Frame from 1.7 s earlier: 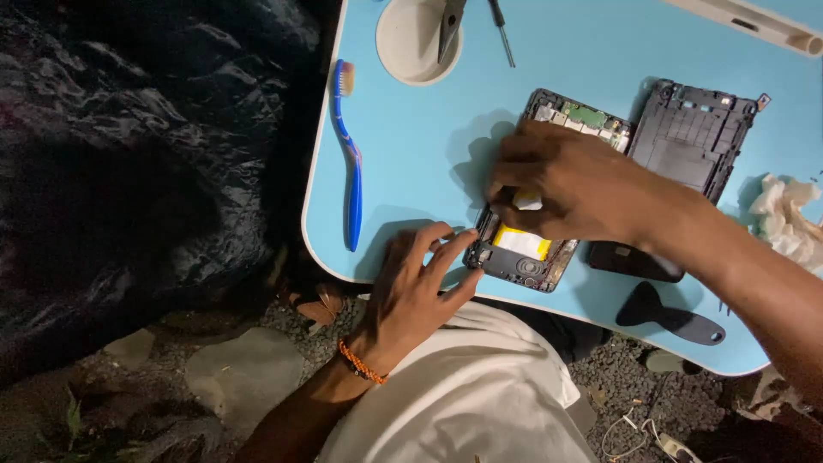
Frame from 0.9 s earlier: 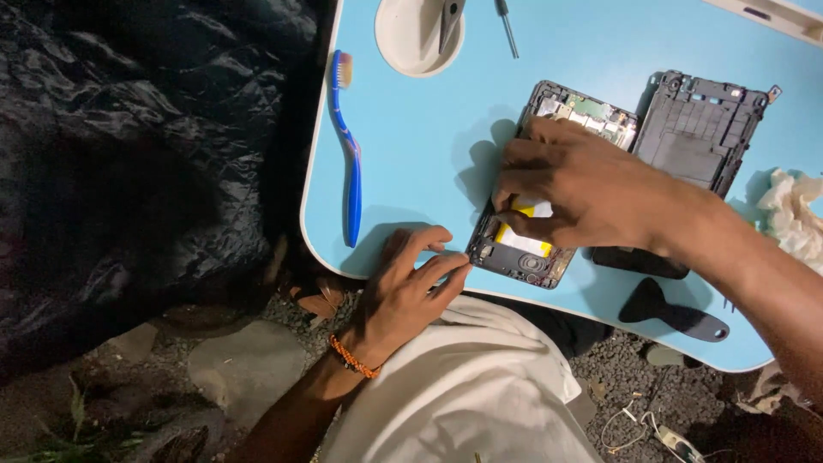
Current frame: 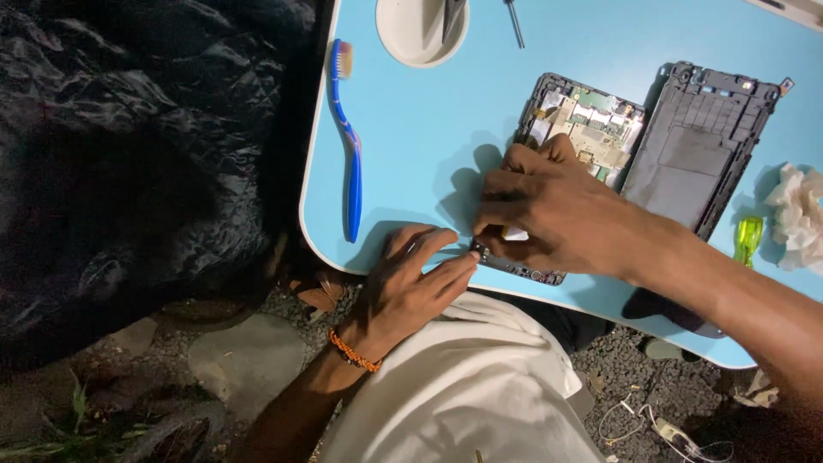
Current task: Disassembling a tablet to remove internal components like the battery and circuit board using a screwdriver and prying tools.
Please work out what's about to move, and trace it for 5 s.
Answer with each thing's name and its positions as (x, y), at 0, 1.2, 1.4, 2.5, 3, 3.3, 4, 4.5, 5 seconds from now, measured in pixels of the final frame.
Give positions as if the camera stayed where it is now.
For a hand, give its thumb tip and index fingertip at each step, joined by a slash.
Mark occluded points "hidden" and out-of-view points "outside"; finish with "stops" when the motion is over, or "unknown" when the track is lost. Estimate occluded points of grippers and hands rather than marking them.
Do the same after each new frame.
left hand: (467, 269)/(473, 253) (475, 263)/(472, 248) (473, 263)/(472, 249) (469, 259)/(478, 248) (472, 256)/(475, 243) (472, 257)/(472, 247) (472, 256)/(478, 243) (487, 264)/(475, 246) (483, 260)/(476, 236)
right hand: (499, 249)/(487, 233) (489, 255)/(493, 242) (488, 255)/(492, 242) (492, 250)/(505, 239) (483, 231)/(495, 225) (493, 248)/(501, 233) (501, 255)/(487, 228) (498, 244)/(506, 235) (534, 248)/(510, 225)

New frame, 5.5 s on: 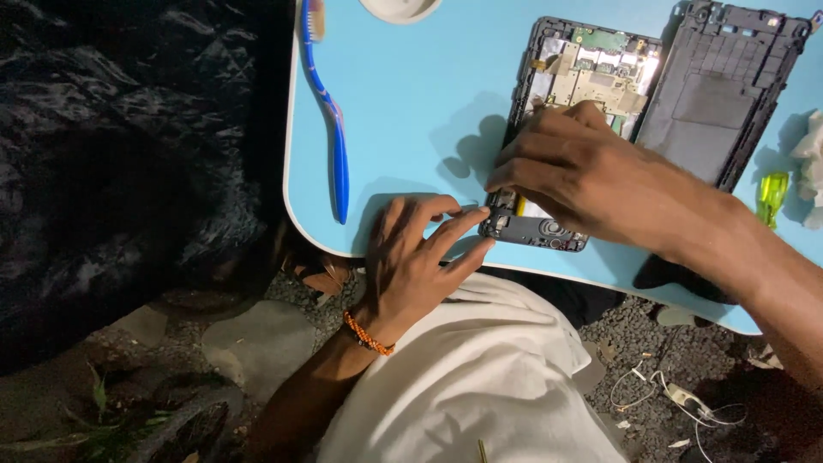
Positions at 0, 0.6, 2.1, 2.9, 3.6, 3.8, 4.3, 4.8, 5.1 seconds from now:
left hand: (485, 238)/(483, 206) (484, 238)/(486, 215) (486, 237)/(487, 205) (485, 239)/(487, 207) (486, 246)/(491, 220) (484, 243)/(498, 212) (482, 204)/(513, 176) (463, 201)/(506, 183) (467, 190)/(513, 167)
right hand: (532, 204)/(504, 187) (518, 201)/(502, 189) (519, 195)/(500, 179) (549, 190)/(543, 169) (500, 237)/(509, 199) (504, 249)/(505, 209) (506, 242)/(514, 198) stops

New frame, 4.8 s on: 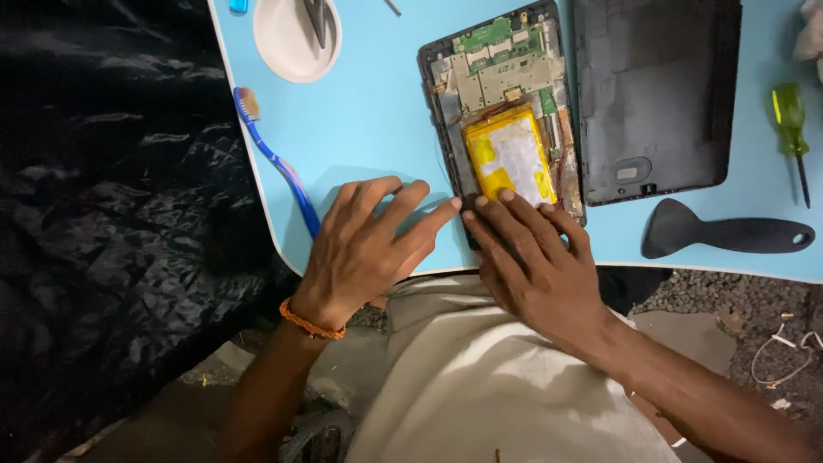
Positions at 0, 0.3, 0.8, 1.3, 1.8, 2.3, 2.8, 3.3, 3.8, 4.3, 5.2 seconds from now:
opened tablet with exposed circuit board and yellow battery: (508, 129) (510, 129) (512, 129) (510, 130) (513, 130) (516, 130) (516, 130) (514, 136) (518, 136) (524, 135) (516, 140)
left hand: (428, 222)/(453, 199) (431, 211)/(452, 182) (433, 207)/(450, 180) (426, 207)/(452, 179) (426, 207)/(455, 180) (424, 200)/(461, 180) (426, 179)/(465, 177) (444, 186)/(461, 182) (506, 138)/(567, 91) (612, 60)/(609, 54) (517, 41)/(568, 11)
right hand: (488, 245)/(471, 208) (487, 247)/(472, 206) (484, 249)/(476, 210) (484, 248)/(474, 207) (483, 249)/(475, 210) (482, 249)/(480, 202) (479, 250)/(479, 200) (473, 247)/(478, 204) (474, 250)/(479, 206) (477, 249)/(478, 209) (474, 259)/(479, 213)

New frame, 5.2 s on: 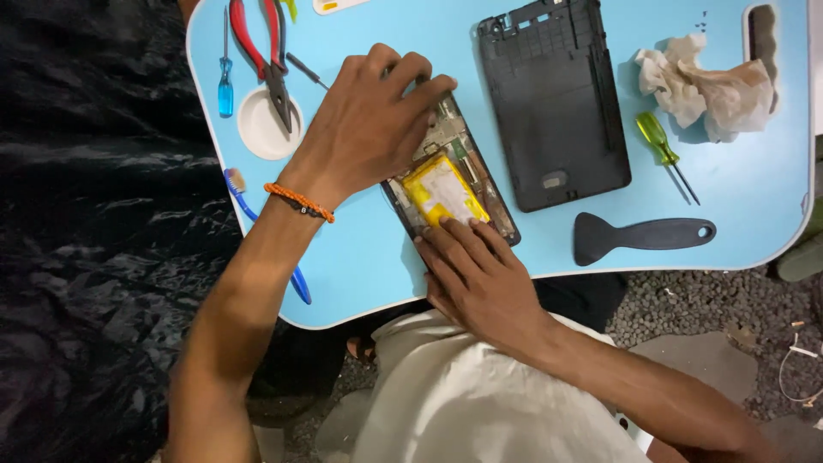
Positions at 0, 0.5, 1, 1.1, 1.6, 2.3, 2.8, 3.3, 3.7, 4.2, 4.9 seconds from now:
opened tablet with exposed circuit board and yellow battery: (436, 174) (402, 191) (393, 210) (392, 209) (391, 206) (390, 209) (388, 213) (386, 211) (385, 206) stops
left hand: (420, 105)/(446, 79) (364, 144)/(353, 134) (401, 242)/(378, 174) (398, 234)/(378, 172) (416, 270)/(419, 255) (419, 252)/(419, 253) (420, 256)/(416, 257) (418, 251)/(414, 253) (418, 249)/(413, 250) (415, 244)/(411, 243) (414, 242)/(410, 247)
right hand: (428, 276)/(421, 236) (455, 272)/(430, 237) (459, 270)/(439, 239) (461, 272)/(438, 238) (461, 257)/(433, 244) (439, 242)/(436, 240) (433, 247)/(435, 243) (432, 250)/(435, 248) (431, 244)/(441, 240) (434, 235)/(441, 242) (443, 244)/(441, 243)

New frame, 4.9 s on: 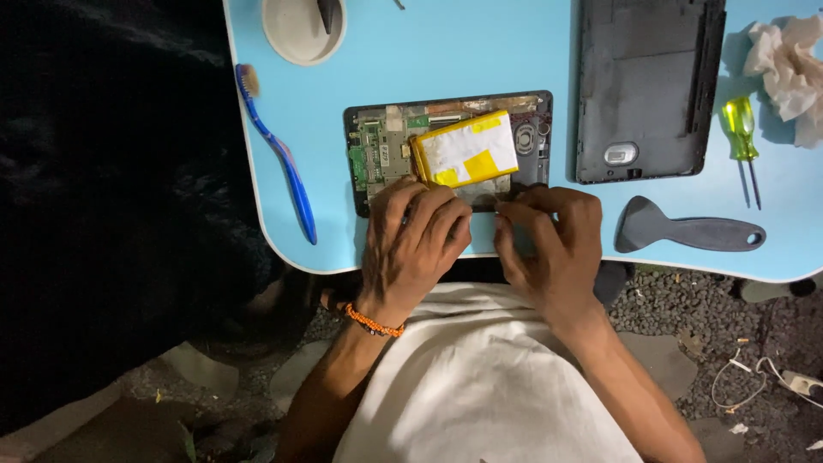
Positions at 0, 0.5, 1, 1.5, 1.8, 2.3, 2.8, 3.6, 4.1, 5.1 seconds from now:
left hand: (466, 204)/(462, 209) (463, 207)/(461, 209) (461, 219)/(459, 223) (461, 221)/(469, 220) (458, 220)/(471, 218) (454, 216)/(465, 211) (454, 215)/(462, 212) (448, 213)/(459, 210) (451, 208)/(455, 206) (459, 209)/(453, 218)
right hand: (502, 212)/(499, 210) (494, 211)/(495, 203) (487, 222)/(489, 219) (497, 219)/(482, 219) (505, 221)/(486, 220) (499, 211)/(482, 213) (502, 215)/(482, 213) (507, 212)/(479, 211) (507, 215)/(482, 206) (481, 215)/(484, 216)

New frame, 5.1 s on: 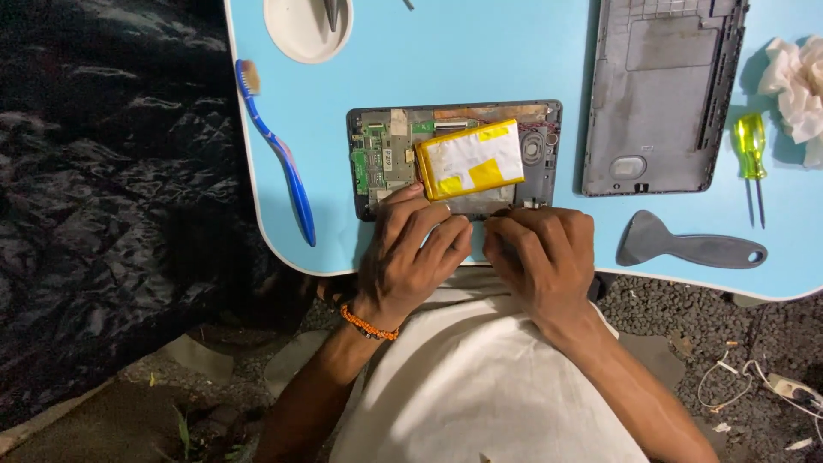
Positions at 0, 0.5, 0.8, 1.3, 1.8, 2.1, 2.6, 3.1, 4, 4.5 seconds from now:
right hand: (487, 220)/(492, 222) (506, 220)/(489, 223) (507, 218)/(486, 219) (507, 221)/(480, 220) (507, 219)/(476, 218) (507, 221)/(477, 215) (510, 222)/(475, 214) (510, 223)/(474, 219) (534, 228)/(503, 220) (747, 166)/(768, 141)

